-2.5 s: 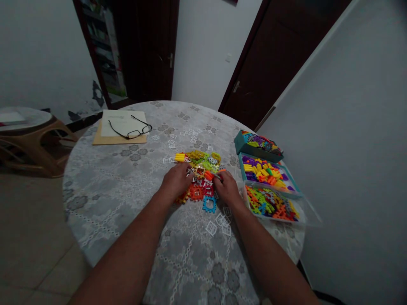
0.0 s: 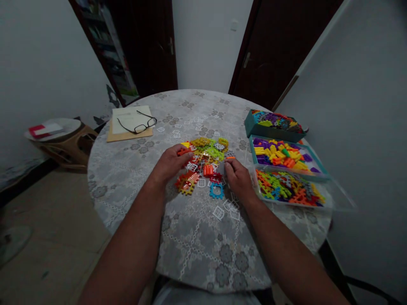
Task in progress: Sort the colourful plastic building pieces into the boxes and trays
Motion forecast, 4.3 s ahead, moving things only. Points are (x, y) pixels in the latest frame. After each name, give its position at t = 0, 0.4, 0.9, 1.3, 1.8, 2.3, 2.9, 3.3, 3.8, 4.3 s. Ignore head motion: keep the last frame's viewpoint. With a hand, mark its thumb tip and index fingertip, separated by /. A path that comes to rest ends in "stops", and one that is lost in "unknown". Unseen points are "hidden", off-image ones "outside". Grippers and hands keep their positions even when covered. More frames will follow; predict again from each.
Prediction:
blue square frame piece: (217, 190) (217, 190) (217, 190) (217, 190) (217, 190) (217, 193) (215, 196) (216, 192) (215, 168) (207, 160)
grey square plate: (221, 168) (218, 181) (220, 187) (221, 186) (219, 188) hidden hidden hidden (228, 172) (227, 168)
red-orange ring plate: (184, 152) (185, 154) (191, 156) (195, 158) (197, 160) (203, 161) (204, 162) (204, 161) hidden hidden
left hand: (194, 155)/(190, 158) (193, 156)/(190, 157) (197, 157)/(197, 158) (200, 159)/(201, 159) (202, 159)/(203, 161) (206, 161)/(209, 161) (208, 161)/(211, 160) (209, 161)/(212, 159) (220, 169)/(218, 171) (206, 153)/(208, 160)
right hand: (227, 164)/(222, 163) (219, 177)/(215, 180) (218, 194)/(217, 183) (220, 193)/(215, 181) (221, 196)/(214, 184) (224, 193)/(218, 184) (222, 191)/(215, 189) (222, 189)/(218, 187) (222, 171)/(222, 171) (229, 166)/(227, 159)

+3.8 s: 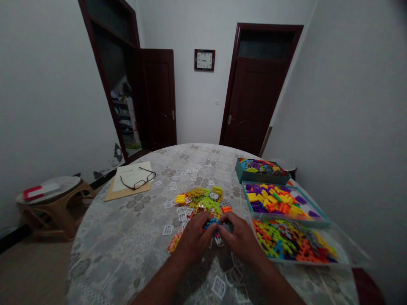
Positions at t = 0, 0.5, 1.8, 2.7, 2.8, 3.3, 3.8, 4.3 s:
blue square frame piece: (212, 223) (203, 213) (214, 216) (260, 153) (251, 155) (244, 162) (242, 165) hidden
left hand: (216, 224)/(215, 227) (202, 206)/(205, 213) (211, 216)/(213, 218) (199, 207)/(200, 212) (198, 208)/(199, 213) (199, 207)/(199, 215) (187, 204)/(189, 207) (184, 207)/(185, 210)
right hand: (219, 226)/(219, 226) (225, 219)/(223, 211) (212, 221)/(211, 218) (261, 156)/(261, 153) (255, 155)/(253, 153) (248, 160)/(242, 160) (245, 162)/(239, 160) (205, 257)/(200, 245)

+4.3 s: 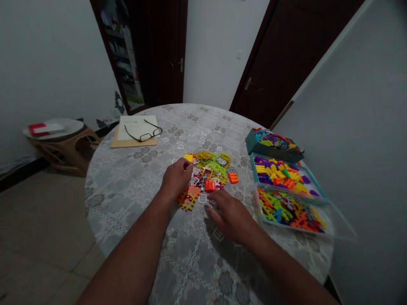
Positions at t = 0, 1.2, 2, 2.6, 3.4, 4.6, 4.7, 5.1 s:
bunch of orange and mustard plates: (189, 198) (206, 202) (210, 191) (225, 185) (239, 185) (273, 137) (275, 134) hidden
right hand: (209, 210)/(204, 200) (213, 199)/(210, 201) (215, 193)/(217, 198) (227, 183)/(226, 185) (244, 179)/(244, 180) unknown

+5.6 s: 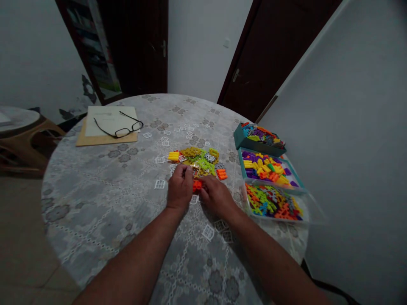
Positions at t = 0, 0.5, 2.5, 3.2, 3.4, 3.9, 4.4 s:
orange ridged block: (222, 174) (221, 172) (267, 160) hidden hidden hidden hidden
small red piece: hidden hidden hidden (204, 197) (204, 199) (220, 183) (221, 185)
small grey piece: hidden hidden hidden hidden hidden (186, 173) (196, 182)
left hand: (190, 168)/(192, 171) (203, 186)/(208, 182) (193, 172)/(193, 168) (191, 179)/(190, 167) (195, 182)/(193, 168) (191, 171)/(190, 161) (199, 178)/(199, 168)
right hand: (201, 190)/(197, 181) (215, 179)/(209, 178) (267, 158)/(267, 156) (205, 202)/(201, 191) (207, 205)/(205, 196) (218, 189)/(218, 183) (218, 191)/(219, 180)

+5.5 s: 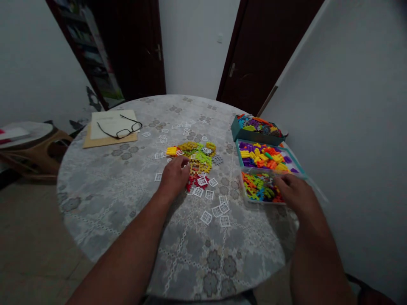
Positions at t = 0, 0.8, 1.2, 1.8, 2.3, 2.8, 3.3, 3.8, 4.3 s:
red toothed plate: (193, 182) (196, 181) (195, 178) (193, 174) (197, 176) (203, 180) (200, 171) (202, 168) (208, 176)
small dark red lattice piece: (203, 181) (206, 183) (209, 180) (211, 173) (215, 169) (210, 177) (205, 180) (236, 174) (235, 176)
left hand: (190, 166)/(191, 163) (193, 178)/(197, 163) (195, 173)/(197, 159) (191, 165)/(192, 164) (199, 171)/(199, 165) (205, 168)/(205, 170) (202, 167)/(198, 161) (203, 167)/(200, 162) (210, 174)/(209, 166)
right hand: (276, 178)/(276, 184) (204, 187)/(209, 185) (208, 182)/(209, 179) (217, 175)/(216, 175) (221, 169)/(220, 170) (213, 173)/(212, 174) (205, 179)/(206, 184) (241, 175)/(241, 180) (240, 172)/(232, 166)

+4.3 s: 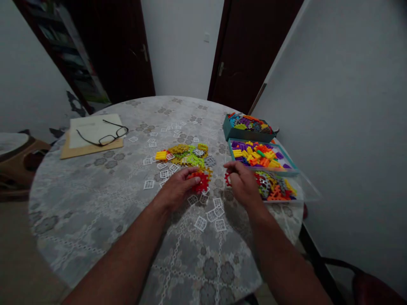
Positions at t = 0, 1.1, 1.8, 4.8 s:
red toothed plate: (200, 180) (198, 179) (200, 179) (263, 124)
mustard toothed plate: (206, 172) (217, 171) (204, 178) (263, 123)
left hand: (202, 179)/(201, 170) (201, 179)/(199, 167) (198, 170)/(200, 168) unknown
right hand: (233, 174)/(225, 168) (221, 167)/(221, 162) (208, 175)/(204, 172) (263, 122)/(262, 123)

